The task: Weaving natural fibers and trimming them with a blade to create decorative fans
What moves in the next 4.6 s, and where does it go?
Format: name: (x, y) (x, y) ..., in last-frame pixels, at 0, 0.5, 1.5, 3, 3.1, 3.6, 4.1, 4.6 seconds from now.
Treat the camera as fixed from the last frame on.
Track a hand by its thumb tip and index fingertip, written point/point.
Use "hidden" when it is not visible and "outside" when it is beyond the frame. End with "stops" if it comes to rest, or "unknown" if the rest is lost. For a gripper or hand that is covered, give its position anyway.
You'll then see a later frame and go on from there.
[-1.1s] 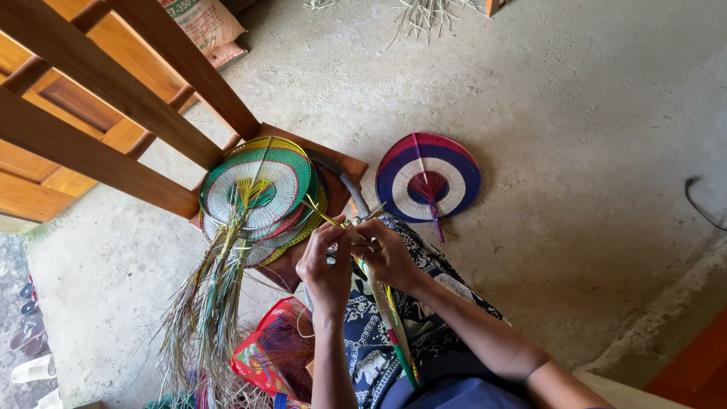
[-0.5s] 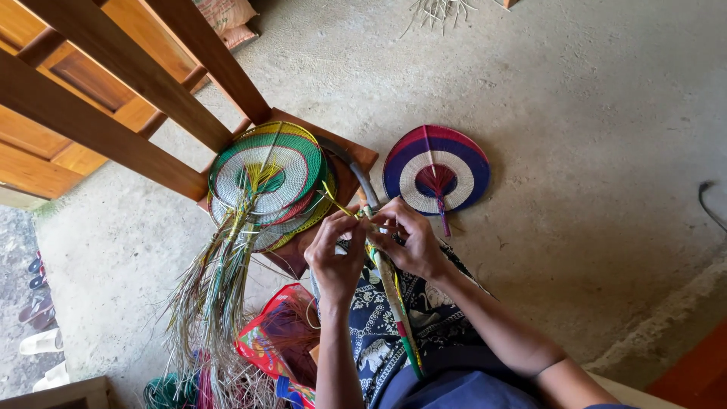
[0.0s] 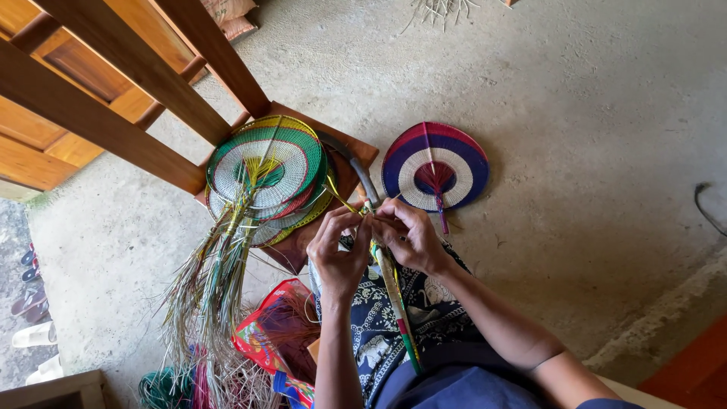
round woven fan with green, red and yellow rim: (391, 289) (393, 289) (385, 289) (379, 288) (379, 288) (380, 288) (379, 289) (373, 293)
left hand: (369, 215)/(363, 224) (369, 214)/(358, 218) (360, 220)/(347, 206) (338, 226)/(333, 221) (338, 225)/(333, 221) (338, 225)/(334, 220) (331, 229)/(329, 227) (341, 233)/(340, 240)
right hand: (371, 225)/(375, 226) (375, 233)/(377, 237) (378, 247)/(378, 247) (354, 232)/(342, 226) (355, 233)/(343, 227) (356, 228)/(344, 226) (343, 226)/(342, 229) (332, 230)/(336, 230)

